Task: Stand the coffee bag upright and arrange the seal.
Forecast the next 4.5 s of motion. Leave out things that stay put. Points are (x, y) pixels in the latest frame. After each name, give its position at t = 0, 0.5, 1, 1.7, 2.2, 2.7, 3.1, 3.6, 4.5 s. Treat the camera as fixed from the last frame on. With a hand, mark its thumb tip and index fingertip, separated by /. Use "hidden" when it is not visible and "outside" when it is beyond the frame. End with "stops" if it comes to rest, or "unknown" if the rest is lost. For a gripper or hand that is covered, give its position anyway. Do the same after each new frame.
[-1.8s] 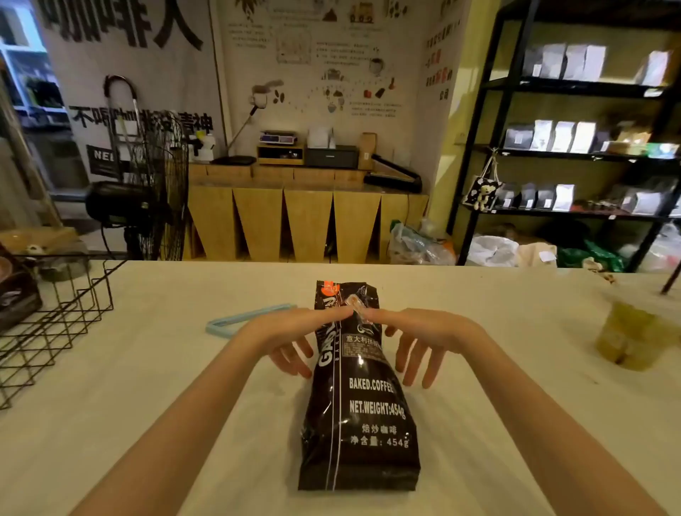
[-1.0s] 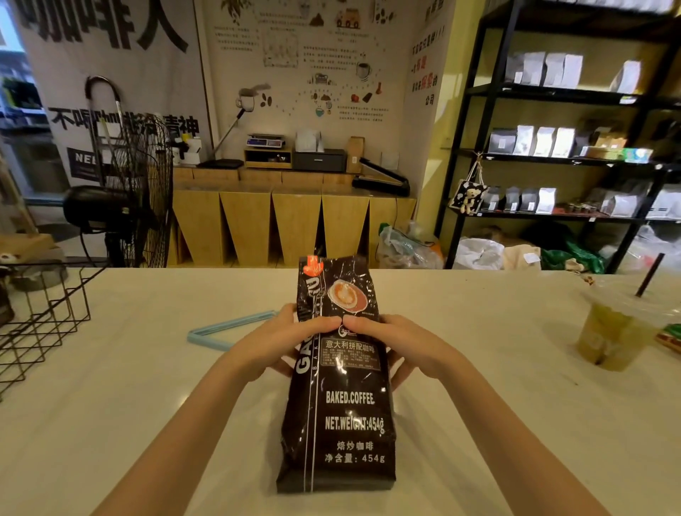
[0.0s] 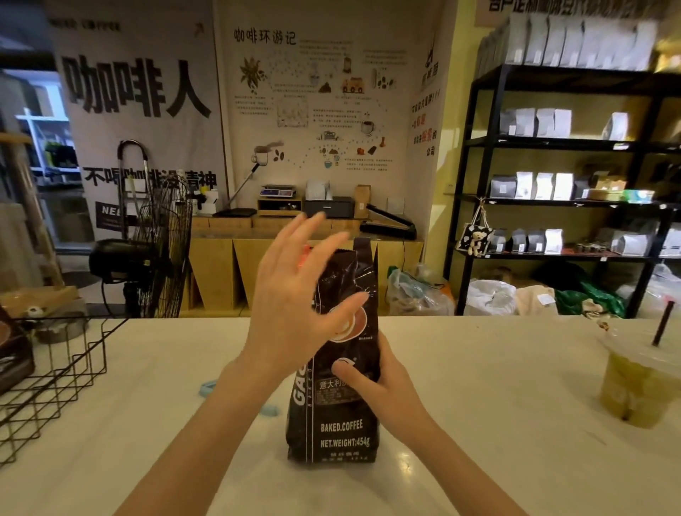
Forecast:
dark brown coffee bag: (334, 367) (301, 365) (281, 373) (285, 371) (296, 366) (308, 365) (313, 365) (326, 358) (385, 372)
left hand: (367, 289)/(345, 227) (362, 251)/(318, 268) (308, 231)/(286, 254) (319, 236)/(289, 267) (334, 236)/(303, 270) (370, 245)/(334, 261) (375, 257)/(349, 254) (342, 393)/(304, 333) (359, 335)/(363, 328)
right hand: (328, 364)/(345, 319) (312, 372)/(333, 351) (308, 373)/(308, 365) (323, 354)/(316, 342) (338, 360)/(320, 380) (311, 357)/(322, 324) (327, 354)/(329, 330) (339, 337)/(358, 301) (374, 285)/(373, 284)

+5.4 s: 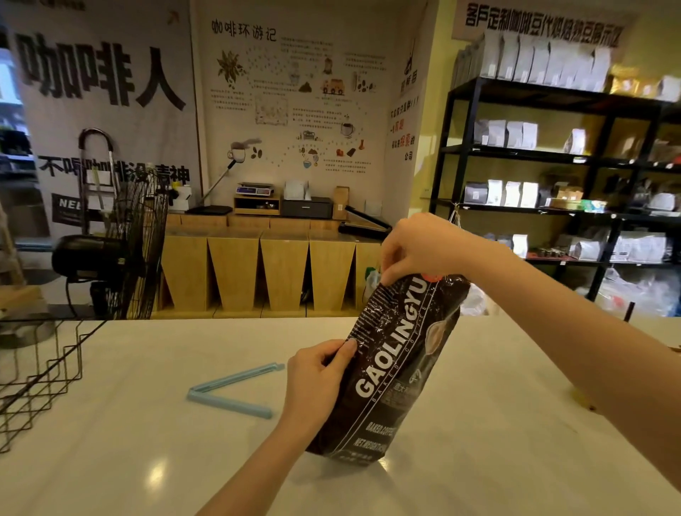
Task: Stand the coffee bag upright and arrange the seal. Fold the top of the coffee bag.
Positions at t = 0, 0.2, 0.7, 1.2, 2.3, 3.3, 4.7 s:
dark brown coffee bag: (385, 362) (387, 360) (388, 363) (378, 364) (357, 375) (367, 374) (388, 374)
left hand: (356, 339)/(370, 348) (350, 340)/(362, 338) (372, 354)/(360, 324) (354, 361)/(354, 344) (363, 321)/(347, 299) (347, 293)/(352, 289) (362, 335)/(370, 337)
right hand: (375, 277)/(377, 272) (394, 277)/(387, 271) (390, 276)/(385, 272) (380, 272)/(379, 271) (372, 226)/(387, 179) (365, 364)/(379, 332) (303, 266)/(357, 280)

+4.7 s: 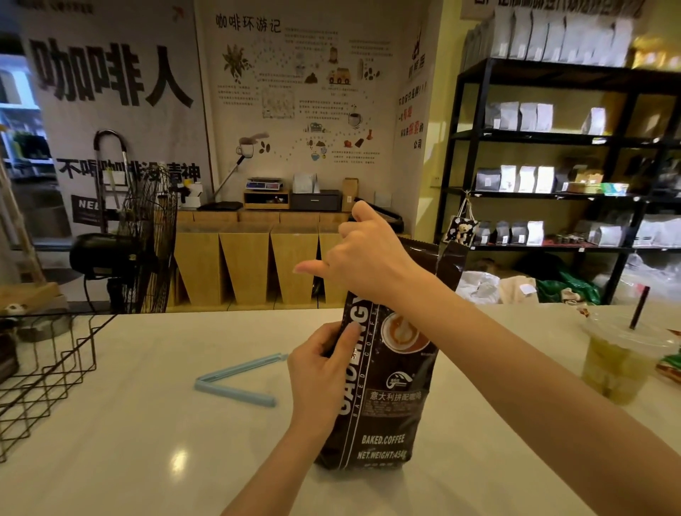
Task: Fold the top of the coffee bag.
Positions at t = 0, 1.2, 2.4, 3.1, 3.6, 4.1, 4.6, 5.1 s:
dark brown coffee bag: (383, 362) (370, 352) (357, 357) (354, 356) (355, 359) (352, 357) (355, 359) (356, 381)
left hand: (356, 323)/(365, 325) (362, 320)/(352, 301) (395, 222)/(370, 242) (352, 306)/(327, 285) (331, 312)/(343, 318) (321, 289)/(322, 276) (324, 292)/(334, 269) (342, 313)/(339, 294)
right hand: (297, 256)/(352, 268) (392, 334)/(389, 308) (385, 332)/(375, 315) (380, 310)/(371, 301) (383, 303)/(370, 308) (378, 295)/(378, 272) (387, 298)/(373, 275) (390, 307)/(371, 296)

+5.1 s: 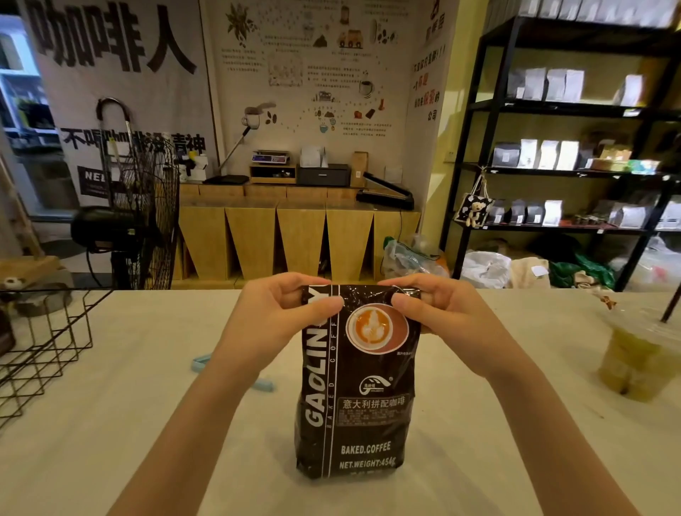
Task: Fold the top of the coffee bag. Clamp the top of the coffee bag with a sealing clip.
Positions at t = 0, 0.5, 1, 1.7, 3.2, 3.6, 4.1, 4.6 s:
dark brown coffee bag: (355, 378) (353, 378) (355, 377) (345, 402) (339, 414) stops
light blue sealing clip: (206, 366) (206, 366) (206, 366) (206, 366) (257, 286) (331, 314) (336, 315) (339, 314)
left hand: (341, 302)/(339, 280) (332, 299)/(341, 293) (322, 278)/(343, 295) (315, 282)/(334, 297) (233, 287)/(247, 286) (305, 312)/(313, 293) (309, 318)/(322, 305) (310, 318)/(319, 304)
right hand: (396, 297)/(375, 283) (390, 298)/(372, 291) (386, 286)/(378, 288) (371, 293)/(362, 294) (363, 302)/(352, 305) (365, 305)/(355, 307) (372, 287)/(346, 279) (379, 307)/(373, 297)

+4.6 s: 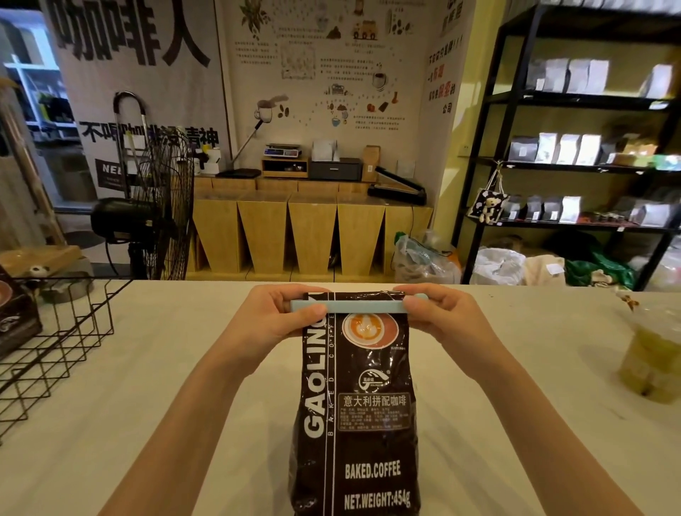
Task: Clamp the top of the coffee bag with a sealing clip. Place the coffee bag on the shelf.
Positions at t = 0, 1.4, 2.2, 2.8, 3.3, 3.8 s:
dark brown coffee bag: (355, 404) (357, 413) (352, 424) (221, 322) outside outside
light blue sealing clip: (360, 305) (376, 312) (359, 317) (197, 209) outside outside
left hand: (327, 310)/(336, 296) (404, 308)/(399, 292) (332, 360)/(336, 359) (178, 269)/(184, 263) outside outside
right hand: (396, 300)/(390, 290) (410, 316)/(402, 299) (396, 360)/(374, 356) (254, 277)/(249, 273) outside outside

